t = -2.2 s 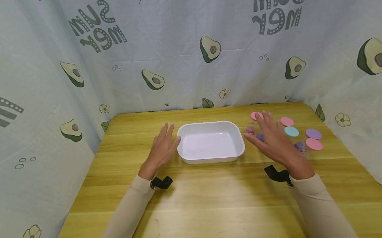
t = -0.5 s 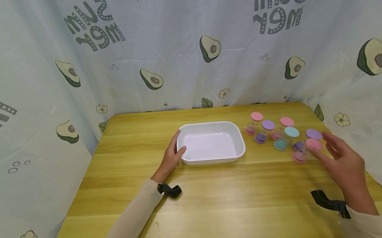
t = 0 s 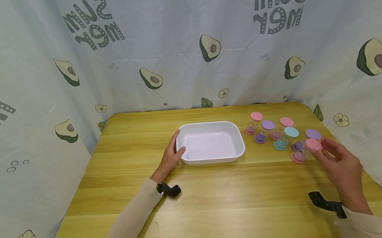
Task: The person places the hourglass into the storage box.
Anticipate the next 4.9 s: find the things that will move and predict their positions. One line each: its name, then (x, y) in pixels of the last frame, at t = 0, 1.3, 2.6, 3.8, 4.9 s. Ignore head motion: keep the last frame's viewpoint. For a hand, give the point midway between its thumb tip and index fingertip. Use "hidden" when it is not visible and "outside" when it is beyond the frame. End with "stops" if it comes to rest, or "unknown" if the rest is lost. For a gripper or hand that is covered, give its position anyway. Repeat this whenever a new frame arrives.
pink hourglass: (306, 151) (304, 151) (279, 142) (257, 131) (226, 133)
right hand: (327, 145) (323, 146) (297, 138) (273, 125) (242, 127)

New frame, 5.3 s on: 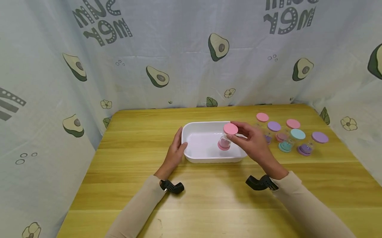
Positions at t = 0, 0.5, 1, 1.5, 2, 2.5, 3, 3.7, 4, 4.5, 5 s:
pink hourglass: (227, 137) (215, 139) (206, 143) (200, 145) (197, 145) stops
right hand: (237, 130) (224, 133) (213, 138) (206, 141) (204, 141) (203, 143) (203, 143) (202, 143) (202, 143) (202, 142) (206, 141)

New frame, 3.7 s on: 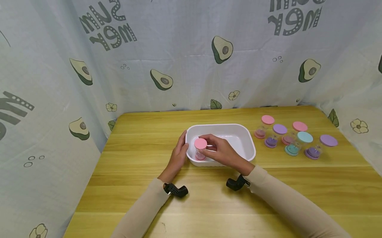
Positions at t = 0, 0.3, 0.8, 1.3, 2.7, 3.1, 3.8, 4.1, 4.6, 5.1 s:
right hand: (206, 146) (206, 146) (206, 145) (210, 144) (233, 138) (241, 136) (260, 133) (267, 132) (286, 132) (300, 132)

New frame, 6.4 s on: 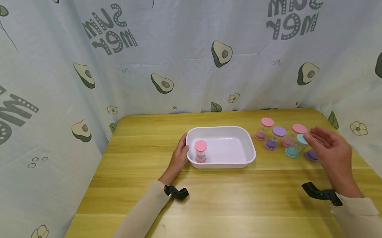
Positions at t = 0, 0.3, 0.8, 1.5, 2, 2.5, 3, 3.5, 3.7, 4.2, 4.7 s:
teal hourglass: (298, 145) (298, 145) (298, 145) (298, 146) (299, 147) (298, 146) (299, 147) (298, 147) (296, 147) (293, 147) (288, 146)
right hand: (319, 134) (322, 136) (321, 139) (316, 142) (313, 143) (313, 143) (313, 142) (313, 143) (311, 143) (307, 142) (302, 140)

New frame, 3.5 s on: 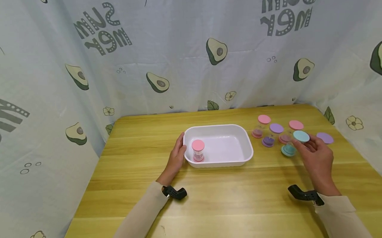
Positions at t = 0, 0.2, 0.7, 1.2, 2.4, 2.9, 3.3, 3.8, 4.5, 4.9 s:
teal hourglass: (295, 143) (293, 144) (290, 144) (285, 143) (266, 137) (254, 138) (246, 139) (234, 141) (222, 145) (219, 147)
right hand: (310, 139) (308, 139) (304, 138) (299, 136) (279, 131) (265, 131) (256, 133) (242, 135) (229, 140) (226, 142)

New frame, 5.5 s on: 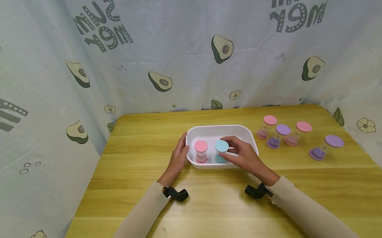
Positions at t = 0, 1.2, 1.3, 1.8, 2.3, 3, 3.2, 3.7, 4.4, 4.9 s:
right hand: (228, 148) (228, 150) (227, 149) (227, 148) (227, 147) (234, 144) (237, 143) (243, 142) (253, 138) (262, 134)

